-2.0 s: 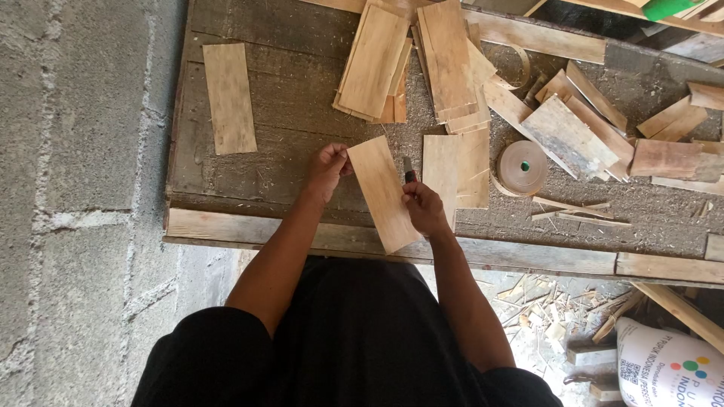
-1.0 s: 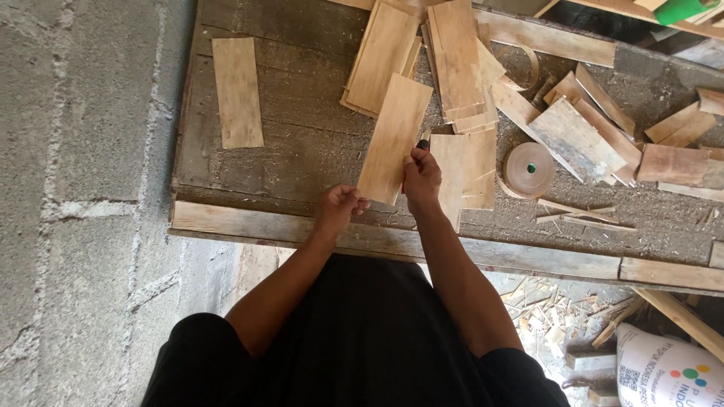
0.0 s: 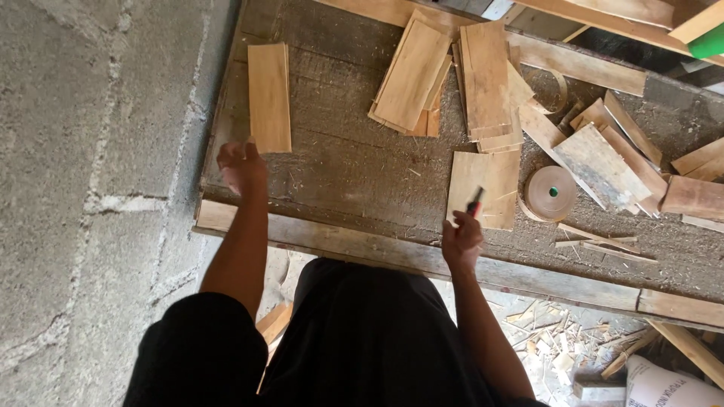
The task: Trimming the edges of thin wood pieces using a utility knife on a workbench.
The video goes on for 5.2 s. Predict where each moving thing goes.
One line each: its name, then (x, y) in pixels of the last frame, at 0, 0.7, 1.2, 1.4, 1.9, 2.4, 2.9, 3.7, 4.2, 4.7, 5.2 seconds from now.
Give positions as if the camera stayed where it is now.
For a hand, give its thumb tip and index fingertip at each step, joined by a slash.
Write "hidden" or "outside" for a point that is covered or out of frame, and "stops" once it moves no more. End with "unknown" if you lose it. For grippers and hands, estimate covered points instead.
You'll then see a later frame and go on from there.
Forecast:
red utility knife: (474, 206) (495, 213) (496, 216) (499, 220) (509, 218) (489, 207) (470, 198) stops
thin pale wood sheet: (467, 192) (467, 192) (467, 192) (467, 192) (473, 207) (458, 195) (439, 186) stops
thin tan wood sheet: (408, 75) (422, 72) (417, 79) (416, 75) (424, 188) (425, 185) (418, 182) (420, 179) (419, 180) (421, 181) (414, 180)
left hand: (249, 145)/(237, 146) (409, 123)/(387, 105) (383, 108)/(381, 106) (381, 114)/(380, 115) (389, 218)/(386, 218) (400, 213)/(399, 215) (401, 210)/(401, 209) (416, 175)/(417, 178) (412, 175)/(411, 179) (415, 167)/(418, 179) (407, 181)/(408, 177)
right hand: (446, 221)/(455, 213) (443, 229)/(487, 216) (441, 232)/(489, 217) (441, 232)/(493, 219) (481, 228)/(484, 225) (461, 217)/(468, 214) (443, 207)/(448, 205) stops

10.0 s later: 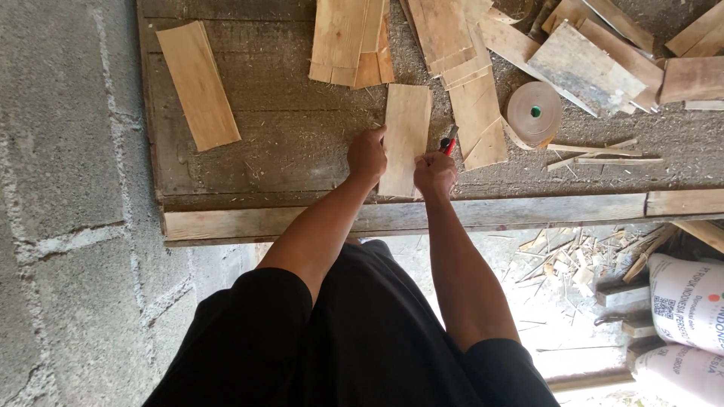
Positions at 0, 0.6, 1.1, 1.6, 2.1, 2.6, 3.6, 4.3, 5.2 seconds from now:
red utility knife: (449, 142) (449, 143) (451, 142) (452, 137) (443, 158) (441, 166) (439, 164) (457, 152) (417, 104)
left hand: (378, 145)/(384, 126) (379, 135)/(385, 121) (389, 141)/(386, 125) (392, 138)/(388, 121) (391, 134)/(391, 129) (390, 104)/(392, 100) (402, 107)/(397, 110) (400, 175)/(403, 106) (400, 177)/(408, 101)
right hand: (418, 160)/(421, 161) (418, 159)/(423, 162) (414, 163)/(425, 161) (418, 156)/(427, 152) (401, 183)/(429, 161) (401, 189)/(428, 168) (404, 193)/(426, 166) (446, 169)/(440, 160) (418, 123)/(424, 96)

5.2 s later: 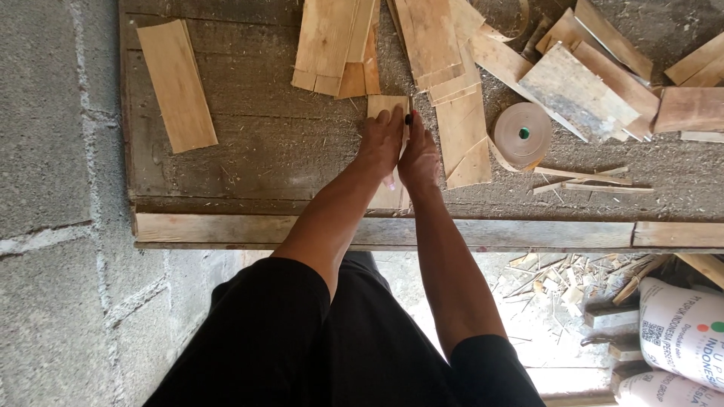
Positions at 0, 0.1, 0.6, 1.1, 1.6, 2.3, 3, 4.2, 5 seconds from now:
red utility knife: (409, 118) (409, 116) (410, 116) (410, 116) (410, 123) (412, 139) (411, 161) (409, 202) (408, 229)
right hand: (410, 138)/(417, 110) (410, 138)/(419, 109) (406, 142)/(420, 111) (415, 135)/(417, 110) (416, 144)/(416, 123) (415, 157)/(416, 133) (415, 184)/(413, 161) (414, 228)/(417, 200) (412, 257)/(414, 227)

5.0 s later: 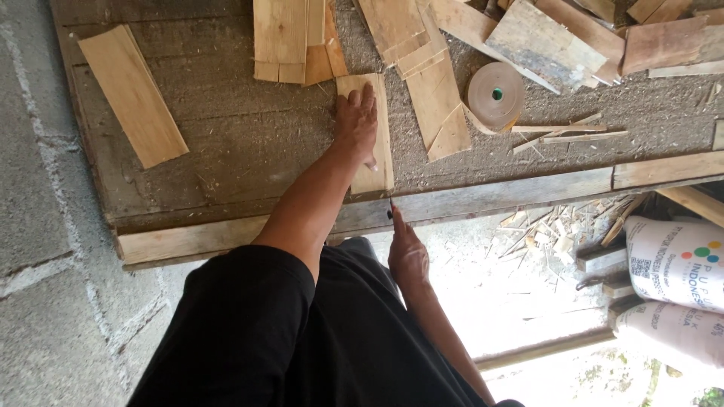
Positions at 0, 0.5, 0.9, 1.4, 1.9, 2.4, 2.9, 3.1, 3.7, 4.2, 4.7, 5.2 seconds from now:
red utility knife: (391, 210) (396, 122) (383, 91) (384, 103) (386, 128) (388, 149) (390, 177) (389, 183) (391, 211) (394, 158) (388, 141) (391, 169)
left hand: (368, 179)/(369, 95) (382, 164)/(366, 85) (372, 175)/(373, 92) (371, 177)/(368, 101) (371, 178)/(369, 100) (372, 183)/(370, 103) (371, 183)/(373, 103) (371, 183)/(372, 100) (372, 182)/(373, 100) (371, 185)/(373, 99) (372, 182)/(372, 98) (373, 179)/(374, 97)
right hand: (399, 238)/(397, 208) (400, 135)/(397, 119) (392, 108)/(389, 87) (392, 120)/(389, 99) (392, 144)/(388, 124) (395, 165)/(389, 147) (399, 193)/(396, 177) (399, 200)/(395, 180) (402, 235)/(397, 208) (398, 168)/(396, 152) (394, 161)/(390, 136) (399, 187)/(394, 165)

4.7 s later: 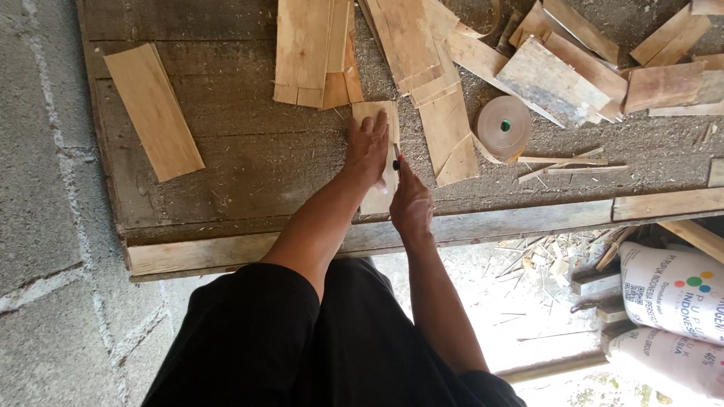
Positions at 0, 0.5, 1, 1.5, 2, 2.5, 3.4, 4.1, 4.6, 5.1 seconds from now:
red utility knife: (397, 161) (399, 188) (426, 208) (427, 160) (451, 164) (523, 166) (420, 165) (457, 170) (445, 161) (376, 170)
thin pale wood sheet: (374, 157) (376, 157) (374, 156) (377, 153) (384, 154) (385, 154) (383, 152) (429, 148) (413, 153) (411, 159)
thin tan wood sheet: hidden hidden hidden hidden hidden hidden (365, 148) (372, 160) (355, 161) (321, 193)
narrow wood offcut strip: hidden (401, 151) (401, 151) (403, 150) (466, 153) (573, 157) (562, 164) stops
left hand: (379, 200)/(383, 119) (381, 197)/(385, 119) (380, 197)/(386, 118) (387, 189)/(375, 120) (394, 186)/(357, 123) (392, 187)/(358, 129) (369, 184)/(371, 183) (351, 196)/(353, 187) (332, 194)/(335, 186) (305, 177)/(295, 171)
right hand: (402, 180)/(399, 157) (406, 206)/(402, 184) (421, 227)/(416, 206) (407, 180)/(409, 164) (432, 179)/(433, 181) (503, 172)/(503, 168) (371, 206)/(406, 167) (405, 201)/(436, 169) (396, 193)/(438, 165) (388, 182)/(379, 162)

